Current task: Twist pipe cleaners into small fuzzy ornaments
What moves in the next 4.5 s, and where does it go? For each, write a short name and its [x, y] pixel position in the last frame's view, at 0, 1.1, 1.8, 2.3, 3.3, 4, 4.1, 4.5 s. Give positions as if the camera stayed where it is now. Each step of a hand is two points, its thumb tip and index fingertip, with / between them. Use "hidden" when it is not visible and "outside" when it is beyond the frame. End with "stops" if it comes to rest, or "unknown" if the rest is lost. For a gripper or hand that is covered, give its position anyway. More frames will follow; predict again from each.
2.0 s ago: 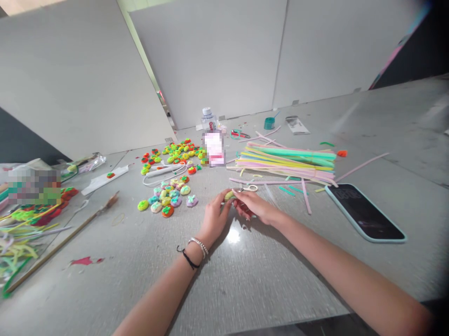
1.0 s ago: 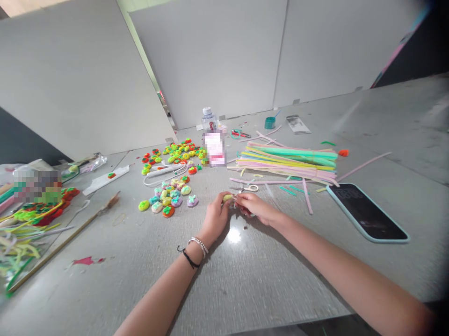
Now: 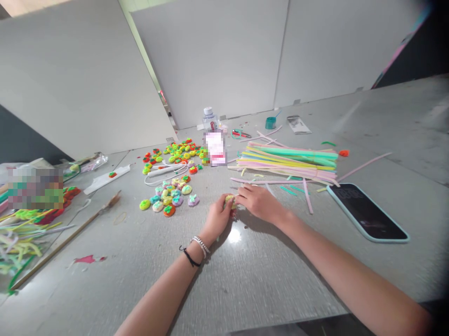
yellow and mint-green pipe cleaner ornament: [229, 200] [227, 196] [228, 197] [227, 195] [231, 199] [218, 191] [216, 191] [222, 194]
left hand: [233, 198]/[236, 200] [227, 197]/[230, 193] [229, 197]/[232, 196] [227, 197]/[230, 194] [232, 199]/[236, 198] [221, 191]/[212, 186] [221, 191]/[209, 183] [219, 189]/[219, 188]

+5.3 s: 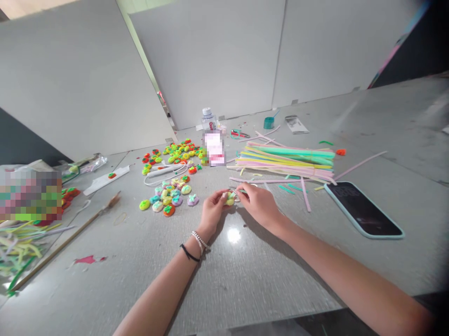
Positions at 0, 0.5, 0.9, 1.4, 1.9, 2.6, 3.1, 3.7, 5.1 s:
yellow and mint-green pipe cleaner ornament: [230, 199] [236, 203] [231, 198] [230, 199] [229, 198] [231, 202] [232, 194] [231, 190] [230, 200]
left hand: [229, 194]/[230, 192] [239, 202]/[238, 196] [230, 196]/[229, 192] [230, 196]/[229, 192] [231, 196]/[230, 192] [241, 212]/[237, 188] [238, 211]/[234, 185] [235, 203]/[232, 182] [228, 195]/[233, 199]
right hand: [238, 192]/[237, 192] [241, 191]/[239, 188] [239, 195]/[238, 197] [236, 200]/[234, 202] [234, 200]/[233, 198] [237, 196]/[236, 197] [239, 192]/[239, 193] [239, 191]/[237, 191] [233, 191]/[236, 205]

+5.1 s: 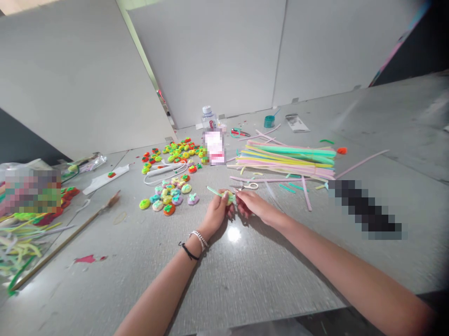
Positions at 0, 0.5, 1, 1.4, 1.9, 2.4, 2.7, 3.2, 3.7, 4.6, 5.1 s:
right hand: [233, 190]/[237, 204] [230, 193]/[236, 205] [230, 199]/[234, 205] [227, 202]/[233, 209] [234, 205]/[238, 214] [233, 195]/[235, 205] [229, 195]/[230, 211] [229, 199]/[231, 207] [226, 203]/[230, 213] [235, 204]/[237, 205] [241, 191]/[229, 182]

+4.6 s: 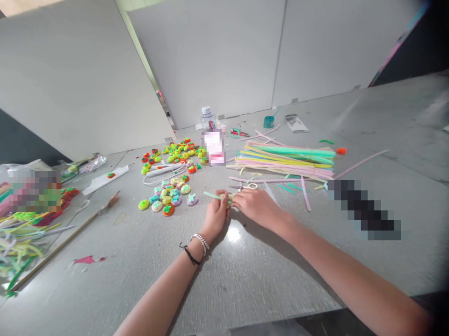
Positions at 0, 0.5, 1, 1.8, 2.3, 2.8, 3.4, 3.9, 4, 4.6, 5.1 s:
left hand: [227, 195]/[230, 198] [234, 197]/[231, 206] [226, 191]/[225, 190] [234, 199]/[233, 189] [231, 198]/[230, 185] [234, 205]/[239, 203] [233, 199]/[234, 192] [226, 196]/[226, 189] stops
right hand: [235, 204]/[237, 206] [240, 192]/[229, 183] [239, 194]/[235, 194] [235, 191]/[234, 191] [236, 191]/[236, 192] [234, 195]/[231, 198] [238, 194]/[235, 195] [233, 202]/[228, 200] [232, 205]/[225, 198] [235, 199]/[237, 202] [230, 206]/[234, 214]

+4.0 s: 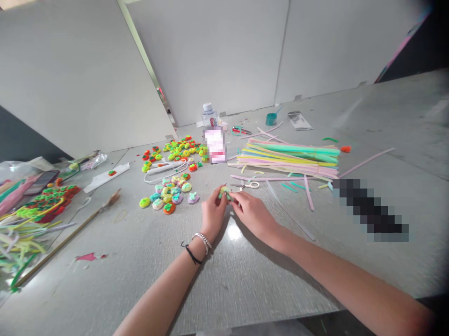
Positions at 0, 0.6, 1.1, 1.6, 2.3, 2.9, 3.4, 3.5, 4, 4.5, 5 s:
yellow and mint-green pipe cleaner ornament: [224, 192] [224, 191] [226, 193] [229, 191] [230, 193] [231, 197] [231, 198] [233, 197] [233, 196] [232, 199] [235, 205]
left hand: [226, 194]/[225, 186] [226, 192]/[224, 184] [228, 194]/[227, 185] [227, 190]/[233, 184] [231, 192]/[236, 188] [229, 190]/[233, 192] [234, 196]/[237, 193] [230, 192]/[237, 190] [232, 193]/[236, 189] [233, 194]/[236, 191] [237, 197]/[240, 198]
right hand: [233, 203]/[226, 197] [237, 198]/[238, 201] [231, 205]/[235, 213] [229, 209]/[226, 201] [230, 209]/[232, 211] [236, 198]/[231, 197] [235, 198]/[236, 199] [237, 196]/[237, 197] [237, 198]/[238, 194] [237, 200]/[238, 200] [240, 200]/[239, 204]

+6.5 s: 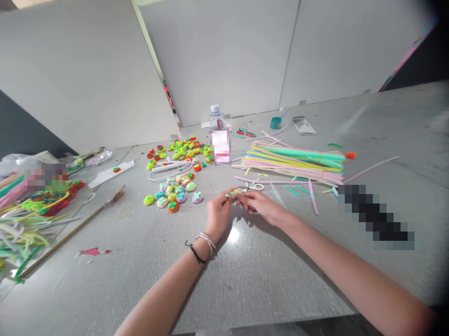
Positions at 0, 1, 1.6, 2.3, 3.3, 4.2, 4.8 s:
yellow and mint-green pipe cleaner ornament: [234, 195] [237, 198] [233, 192] [239, 195] [238, 196] [242, 211] [238, 199]
left hand: [235, 195]/[238, 191] [238, 194]/[241, 194] [233, 193]/[237, 188] [238, 196]/[241, 191] [238, 196]/[240, 192] [242, 208]/[243, 211] [243, 203]/[244, 195]
right hand: [236, 196]/[238, 205] [241, 190]/[247, 207] [238, 195]/[239, 200] [242, 198]/[245, 206] [242, 200]/[243, 210] [240, 201]/[231, 202] [243, 195]/[239, 195]

